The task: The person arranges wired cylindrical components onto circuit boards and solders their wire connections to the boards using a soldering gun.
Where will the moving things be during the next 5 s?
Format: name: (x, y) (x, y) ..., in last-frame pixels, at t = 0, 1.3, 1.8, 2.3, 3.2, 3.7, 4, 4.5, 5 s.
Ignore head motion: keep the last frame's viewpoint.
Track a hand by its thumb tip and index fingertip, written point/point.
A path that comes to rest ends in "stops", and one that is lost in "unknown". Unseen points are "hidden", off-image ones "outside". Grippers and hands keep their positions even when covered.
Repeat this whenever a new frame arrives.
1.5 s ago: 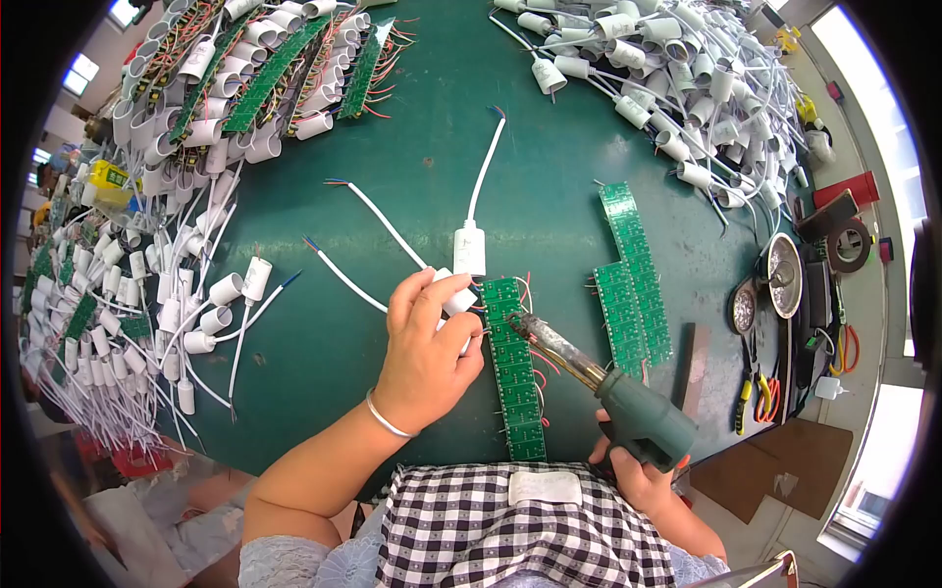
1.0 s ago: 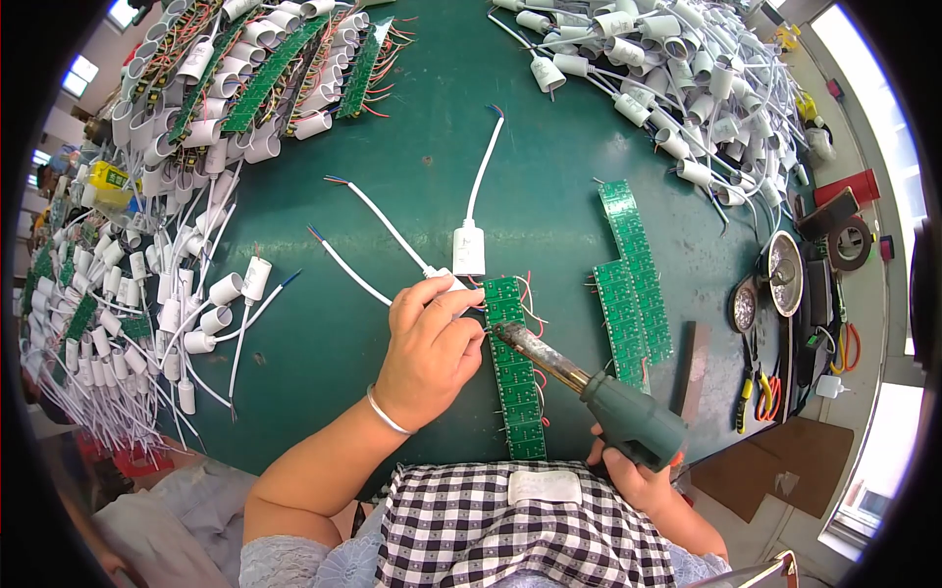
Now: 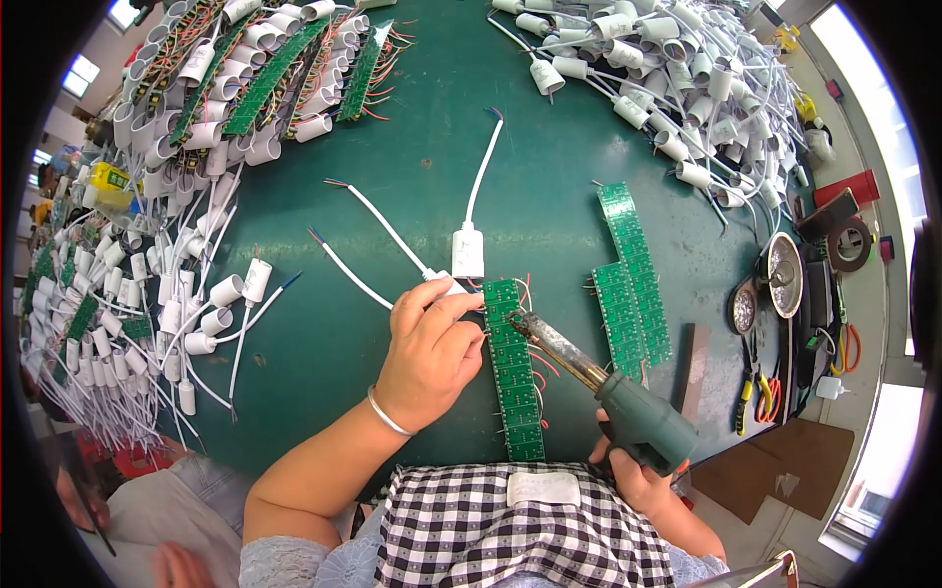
green soldering gun: (626, 404) (642, 368) (672, 363) (665, 356) (675, 366) (660, 352) (669, 363) (647, 332) (632, 321)
left hand: (466, 342)/(473, 336) (341, 312)/(340, 301) unknown
right hand: (612, 453)/(609, 415) (633, 426)/(626, 391) (645, 420)/(640, 404) (653, 424)/(654, 391) (661, 424)/(649, 412) (651, 417)/(651, 389) (640, 424)/(643, 398) (645, 394)/(622, 362) (607, 399)/(599, 362)

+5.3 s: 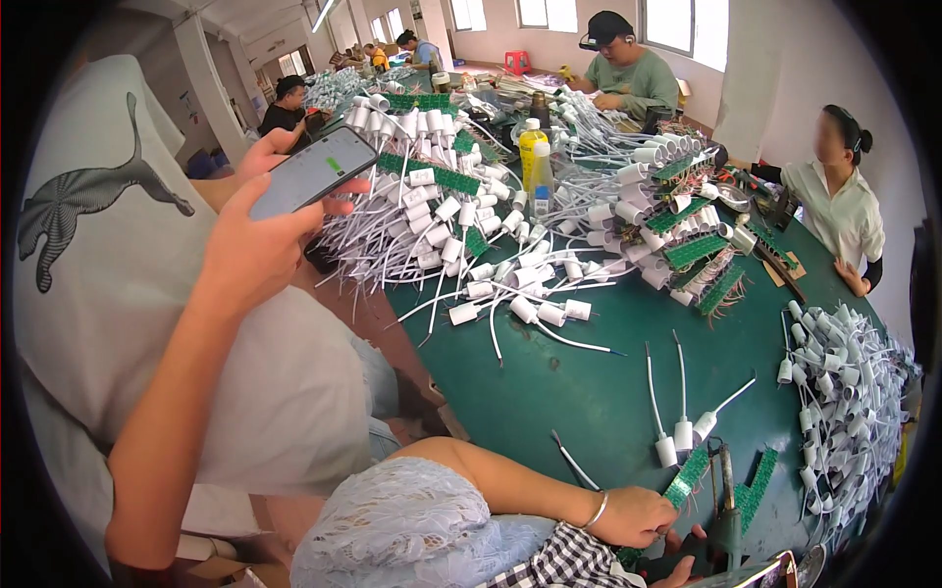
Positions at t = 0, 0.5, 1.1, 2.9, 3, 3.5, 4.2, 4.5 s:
green soldering gun: (727, 522) (719, 559) (718, 531) outside outside outside (672, 587) (666, 584)
white wired cylinder: (683, 435) (683, 435) (683, 435) (693, 460) stops
white wired cylinder: (667, 451) (667, 451) (674, 449) (683, 442) stops
white wired cylinder: hidden hidden (632, 446) (665, 472) stops
left hand: (649, 536)/(652, 528) (617, 495)/(624, 490) (630, 455)/(635, 448) (657, 479)/(659, 474) stops
right hand: (685, 557)/(688, 543) (688, 577)/(707, 559) (696, 548)/(713, 524) outside outside outside outside/(663, 579) outside/(648, 585)

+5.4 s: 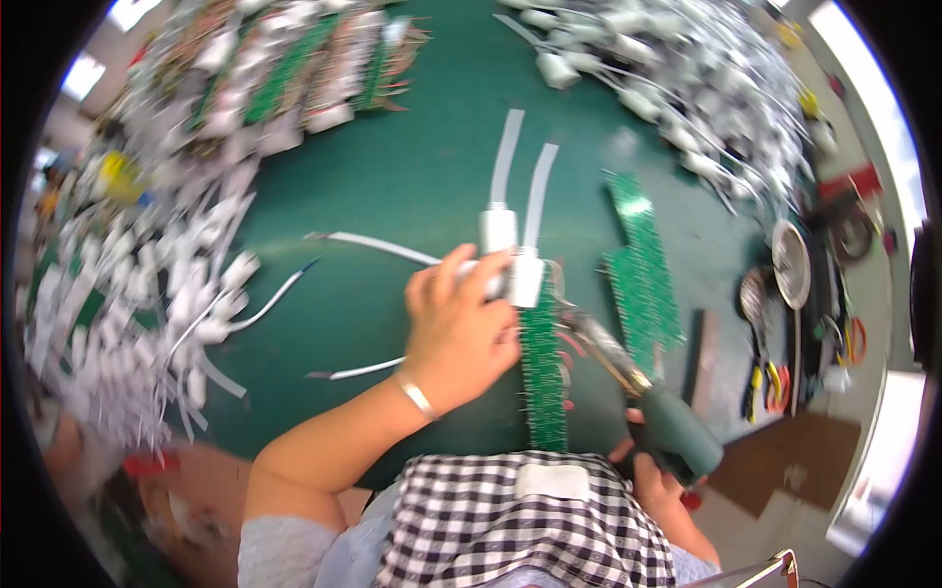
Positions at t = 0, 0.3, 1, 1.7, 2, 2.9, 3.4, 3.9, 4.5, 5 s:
green soldering gun: (659, 415) (687, 401) (687, 383) (651, 430) (646, 427) (633, 437) (625, 436) (641, 434) (629, 431) (640, 432)
white wired cylinder: hidden hidden (493, 334) (493, 334) (493, 334) (496, 314) stops
white wired cylinder: (238, 270) (238, 270) (401, 283) (478, 366) (467, 387) (498, 360) stops
left hand: (509, 332)/(506, 327) (518, 326)/(516, 307) (405, 293)/(396, 268) (498, 371)/(503, 360) (483, 389)/(484, 380) (506, 354)/(503, 355) unknown
right hand: (640, 459)/(641, 417) (659, 448)/(668, 407) (656, 444)/(659, 408) (635, 471)/(644, 424) (629, 472)/(635, 423) (612, 474)/(615, 450) (607, 478)/(608, 455) (619, 469)/(618, 453) stops

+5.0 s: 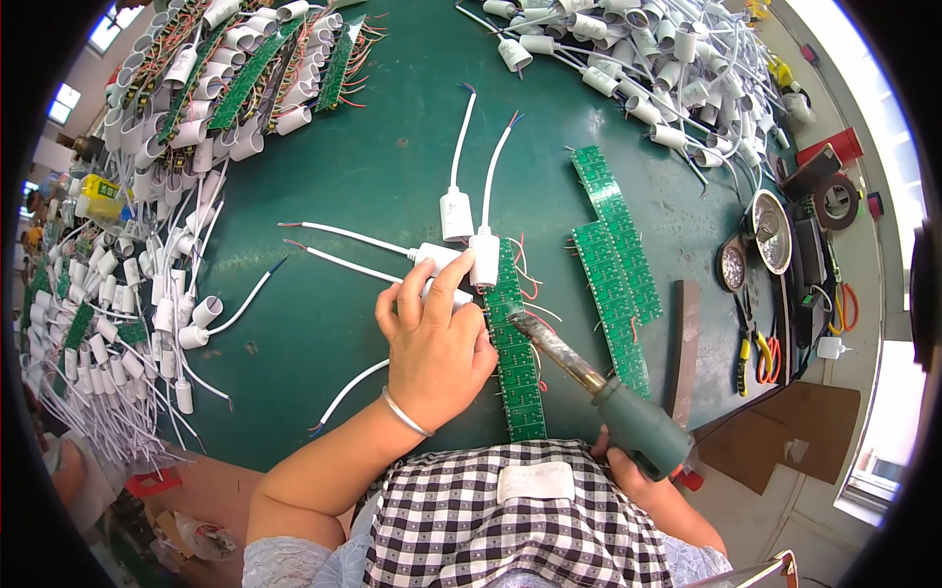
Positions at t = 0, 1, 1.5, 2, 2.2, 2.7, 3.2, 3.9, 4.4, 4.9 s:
green soldering gun: (621, 409) (656, 384) (663, 368) (631, 328) (666, 340) (645, 415) (610, 424) (628, 424) (643, 402) (631, 426)
white wired cylinder: (459, 344) (446, 346) (446, 346) (451, 327) (453, 325) (453, 327) (454, 323) (456, 318) (456, 322) (455, 326)
white wired cylinder: (208, 310) (208, 309) (450, 414) (437, 374) (459, 362) (454, 355) stops
right hand: (599, 450)/(597, 429) (638, 435)/(639, 393) (641, 433)/(629, 383) (634, 369)/(612, 327) (659, 385)/(639, 339) (623, 460)/(616, 416) (595, 466)/(593, 444) (603, 460)/(601, 441) (629, 446)/(634, 404) (612, 468)/(610, 431)

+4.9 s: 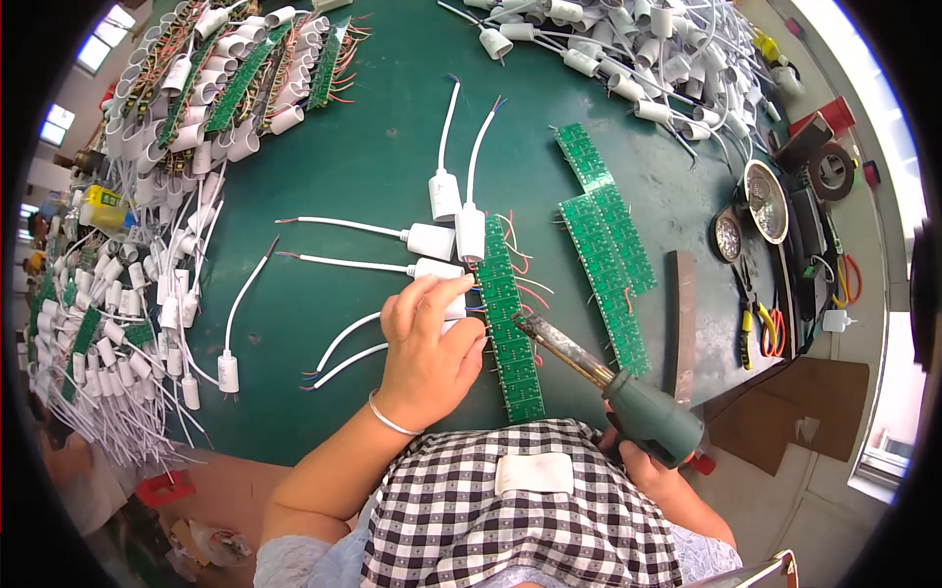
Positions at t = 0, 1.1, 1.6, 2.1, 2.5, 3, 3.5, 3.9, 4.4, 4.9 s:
green soldering gun: (633, 403) (652, 390) (657, 338) (656, 359) (673, 367) (661, 369) (641, 387) (620, 301) (672, 306) (696, 378)
white wired cylinder: (449, 331) hidden (444, 340) (444, 340) (444, 340) (444, 340) (444, 340) (444, 340) (497, 297) (487, 292)
white wired cylinder: hidden hidden hidden hidden (298, 249) (297, 267) (439, 400) (419, 390) (471, 338) hidden
left hand: (473, 344)/(474, 335) (483, 337)/(479, 330) (447, 320)/(431, 284) (157, 291)/(155, 288) (168, 308)/(162, 300) (319, 278)/(294, 244) (446, 404)/(445, 375) (438, 397)/(427, 369) (485, 353)/(498, 317) (485, 346)/(498, 320)
right hand: (616, 447)/(612, 409) (629, 434)/(628, 391) (639, 402)/(644, 354) (636, 408)/(634, 368) (649, 415)/(642, 373) (642, 421)/(631, 378) (629, 433)/(626, 385) (620, 357)/(593, 307) (669, 357)/(649, 311) (683, 433)/(654, 388)

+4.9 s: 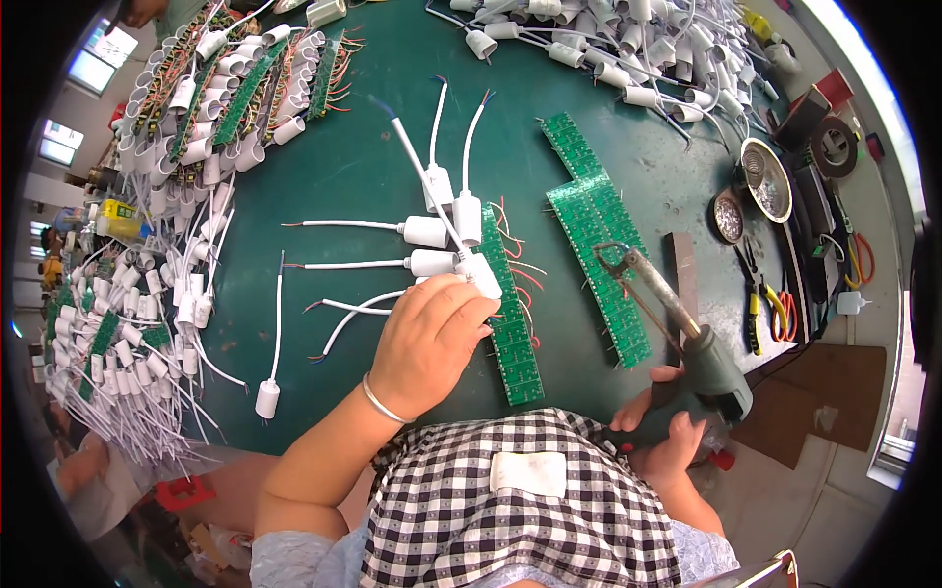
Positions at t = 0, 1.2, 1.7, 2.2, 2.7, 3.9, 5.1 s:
green soldering gun: (699, 360) (615, 404) (639, 407) (633, 405) (623, 405) (642, 399) (800, 244)
left hand: (481, 333)/(490, 305) (475, 341)/(480, 331) unknown
right hand: (685, 418)/(657, 373) (603, 451)/(605, 417) (613, 446)/(609, 420) (614, 444)/(610, 419) (609, 451)/(609, 422) (619, 443)/(614, 415) (800, 247)/(791, 241)

